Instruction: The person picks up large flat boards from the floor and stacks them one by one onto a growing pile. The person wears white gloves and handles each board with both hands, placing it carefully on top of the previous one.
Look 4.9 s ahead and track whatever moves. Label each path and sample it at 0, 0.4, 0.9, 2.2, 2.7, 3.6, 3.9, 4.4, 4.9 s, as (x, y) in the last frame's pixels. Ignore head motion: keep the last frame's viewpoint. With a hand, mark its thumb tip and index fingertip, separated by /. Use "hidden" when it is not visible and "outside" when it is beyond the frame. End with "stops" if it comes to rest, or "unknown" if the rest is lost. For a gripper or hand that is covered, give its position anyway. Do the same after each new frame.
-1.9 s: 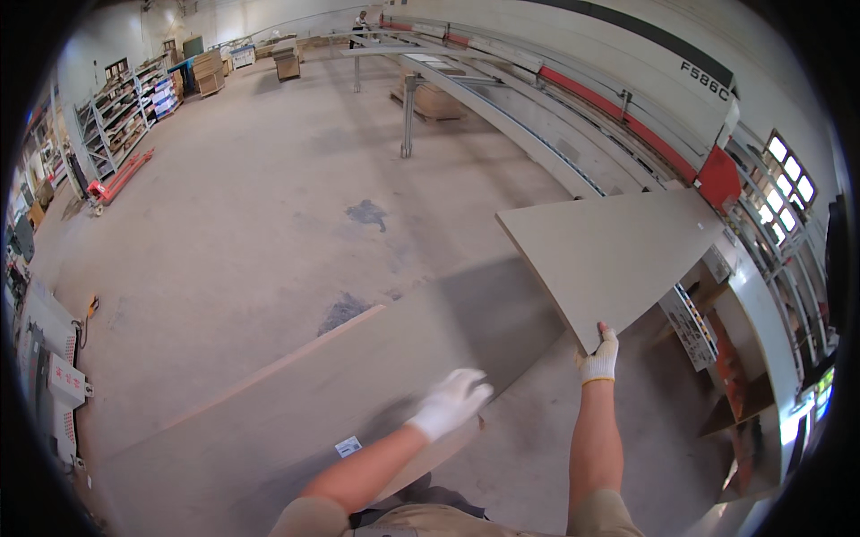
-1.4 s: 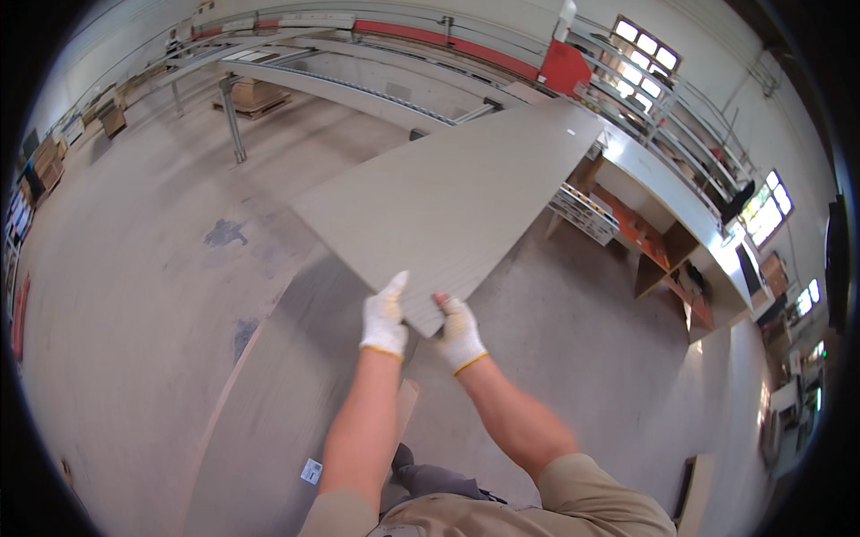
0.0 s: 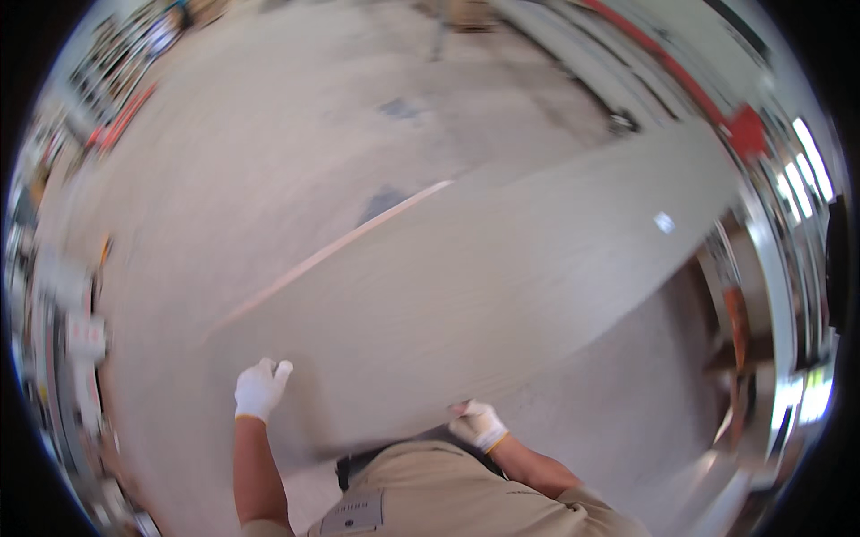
long grey wood-grain board with white label: (484, 295) (556, 247) (546, 247) (415, 297) (422, 285) (424, 288) (428, 284) (433, 281) (369, 320)
left hand: (288, 365)/(271, 370) (433, 219)/(412, 204) (444, 204)/(421, 229) (226, 308)/(219, 331) (240, 291)/(230, 310) (265, 303)/(261, 303) (265, 296)/(261, 308) (279, 293)/(276, 297) (257, 335)/(243, 330)
right hand: (458, 406)/(451, 406) (550, 351)/(533, 346) (656, 268)/(648, 267) (488, 339)/(486, 342) (496, 324)/(490, 326) (381, 406)/(379, 412) (379, 403)/(375, 408) (387, 405)/(385, 410) (451, 391)/(443, 393)

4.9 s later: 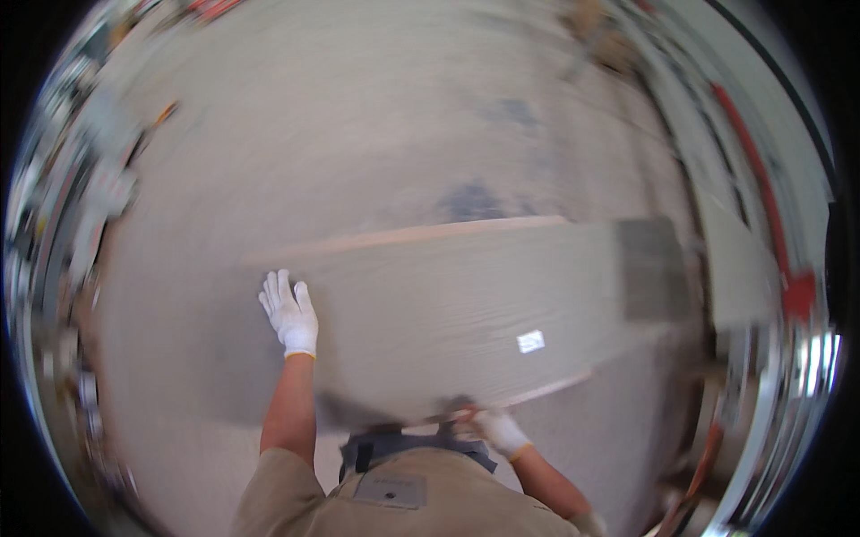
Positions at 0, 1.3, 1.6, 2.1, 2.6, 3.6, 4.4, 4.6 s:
long grey wood-grain board with white label: (430, 322) (554, 316) (554, 316) (554, 316) (554, 316) (554, 316) hidden hidden
long grey wood-grain board with white label: (736, 262) (739, 304) (725, 328) (615, 342) (563, 349) (618, 333) (497, 329) (473, 325)
left hand: (297, 289)/(281, 278) (615, 330)/(608, 312) (593, 318)/(583, 293) (320, 365)/(321, 357) (327, 327)/(299, 329) (578, 238)/(545, 247) (299, 239)/(283, 252) (269, 241)/(256, 262)
right hand: (473, 414)/(461, 411) (669, 334)/(665, 326) (592, 370)/(578, 356) (589, 412)/(578, 388) (454, 442)/(458, 440) (692, 369)/(682, 367) (543, 396)/(536, 388) (522, 387)/(512, 381)

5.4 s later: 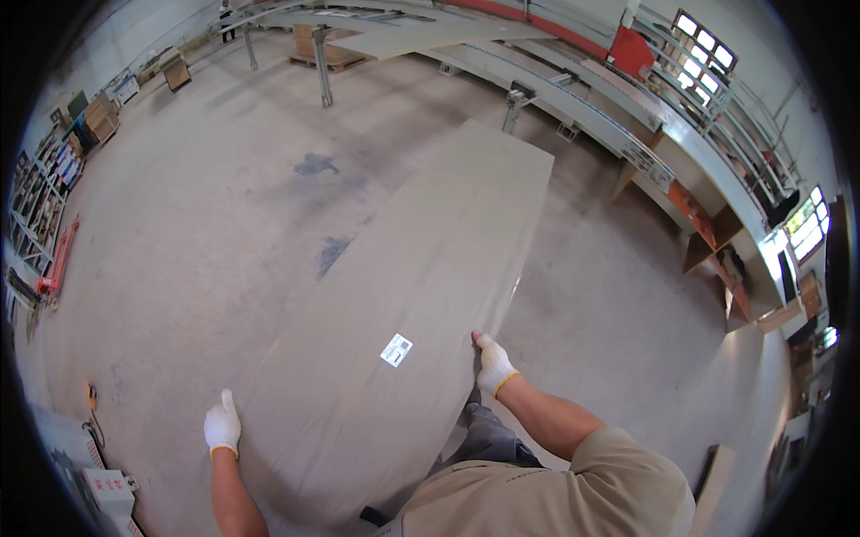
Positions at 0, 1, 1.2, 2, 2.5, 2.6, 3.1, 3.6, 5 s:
long grey wood-grain board with white label: (383, 336) (393, 337) (392, 340) (400, 303) stops
long grey wood-grain board with white label: (430, 32) (430, 32) (430, 32) (430, 32) (588, 102) (587, 104) (543, 144) (479, 237) (496, 220)
left hand: (227, 393)/(228, 416) (267, 375)/(264, 373) (273, 369)/(268, 377) (281, 364)/(262, 361) (479, 237)/(461, 222) (525, 197)/(503, 195) (494, 203)/(485, 199) (335, 415)/(326, 401) (415, 207)/(405, 236)
right hand: (473, 333)/(465, 334) (406, 456)/(404, 467) (403, 455)/(402, 465) (552, 255)/(541, 256) (578, 175)/(573, 175) (574, 176)/(569, 175) (541, 238)/(532, 232) (562, 250)/(551, 246) (612, 195)/(601, 194)

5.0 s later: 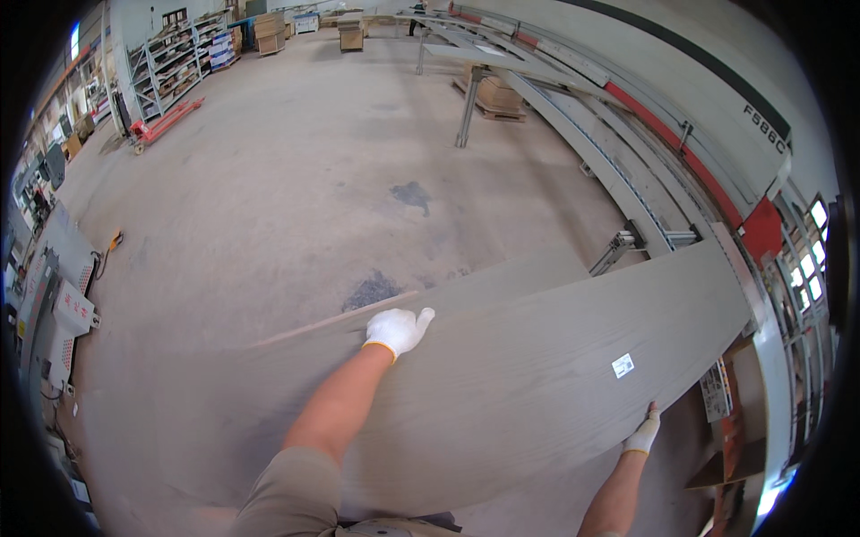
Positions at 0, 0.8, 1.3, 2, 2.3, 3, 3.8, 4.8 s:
long grey wood-grain board with white label: (477, 389) (313, 434) (336, 391) (334, 391) (305, 394) (275, 431) (251, 432) (355, 378)
left hand: (427, 311)/(406, 330) (227, 341)/(221, 358) (164, 357)/(160, 373) (170, 343)/(163, 357) (177, 343)/(172, 356) (205, 360)/(204, 364) (205, 365)/(203, 366) (245, 396)/(228, 381)
right hand: (654, 402)/(645, 393) (500, 471)/(492, 454) (415, 455)/(414, 452) (410, 454)/(409, 451) (419, 474)/(422, 476) (473, 425)/(480, 429) (487, 417)/(495, 426) (478, 427)/(475, 432)

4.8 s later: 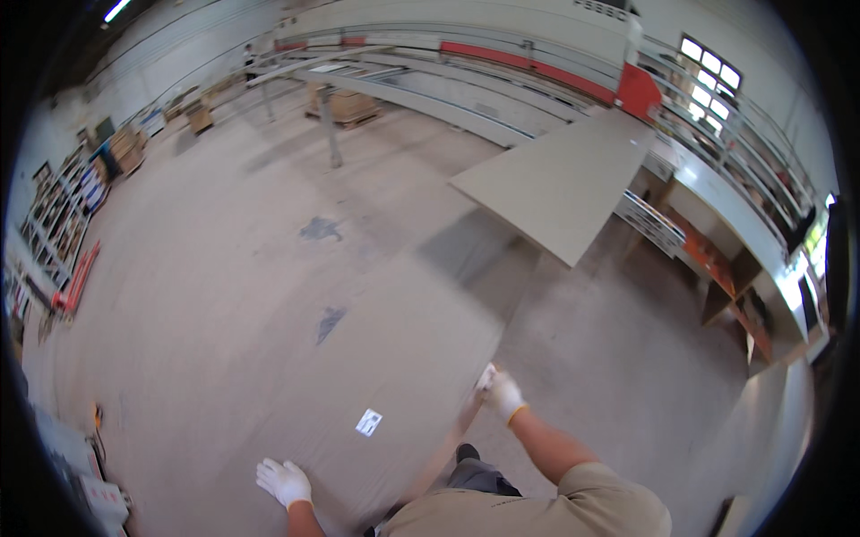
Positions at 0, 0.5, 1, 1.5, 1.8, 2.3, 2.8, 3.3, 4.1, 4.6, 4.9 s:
long grey wood-grain board with white label: (571, 175) (580, 185) (546, 225) (437, 345) (407, 386) (425, 368) (479, 327) (465, 341) (356, 428) (338, 427) (341, 426)
left hand: (286, 465)/(264, 462) (362, 430)/(346, 420) (442, 321)/(446, 315) (278, 496)/(278, 476) (269, 527)/(269, 533) (275, 454)/(264, 456) (364, 309)/(355, 330) (327, 340)/(319, 364) (199, 454)/(203, 473) (190, 466)/(192, 483) (192, 463)/(195, 482)
right hand: (485, 375)/(486, 380) (573, 239)/(573, 239) (495, 327)/(498, 318) (550, 342)/(534, 335) (498, 415)/(489, 407) (436, 478)/(433, 477) (607, 297)/(591, 297) (588, 309)/(576, 311) (471, 420)/(460, 424) (445, 424)/(437, 430) (439, 432)/(442, 437)

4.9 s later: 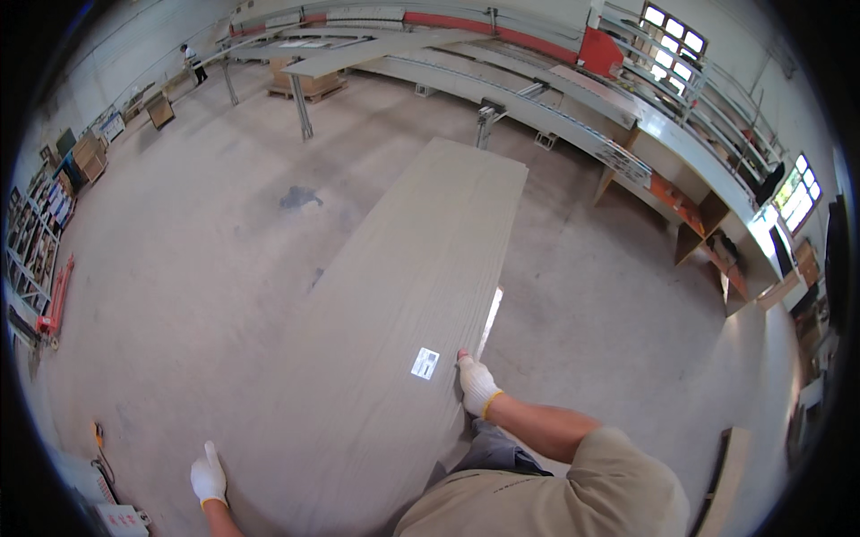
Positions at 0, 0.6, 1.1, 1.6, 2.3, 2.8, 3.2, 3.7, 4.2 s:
long grey wood-grain board with white label: (365, 356) (343, 433) (304, 467) (310, 431) (340, 417) (376, 334) stops
long grey wood-grain board with white label: (376, 48) (376, 48) (376, 48) (376, 48) (376, 48) (376, 48) (376, 48) (558, 114) (512, 147)
left hand: (208, 443)/(213, 466) (259, 407)/(251, 413) (263, 425)/(241, 429) (365, 438)/(336, 440) (394, 462)/(364, 466) (389, 460)/(371, 459) (423, 400)/(410, 391) (523, 265)/(512, 262) (469, 204)/(465, 217)
right hand: (457, 351)/(457, 361) (459, 357)/(451, 339) (424, 354)/(412, 332) (415, 343)/(400, 325) (435, 367)/(419, 359) (484, 375)/(479, 363) (572, 226)/(554, 232) (560, 167)/(555, 167) (506, 226)/(495, 224)

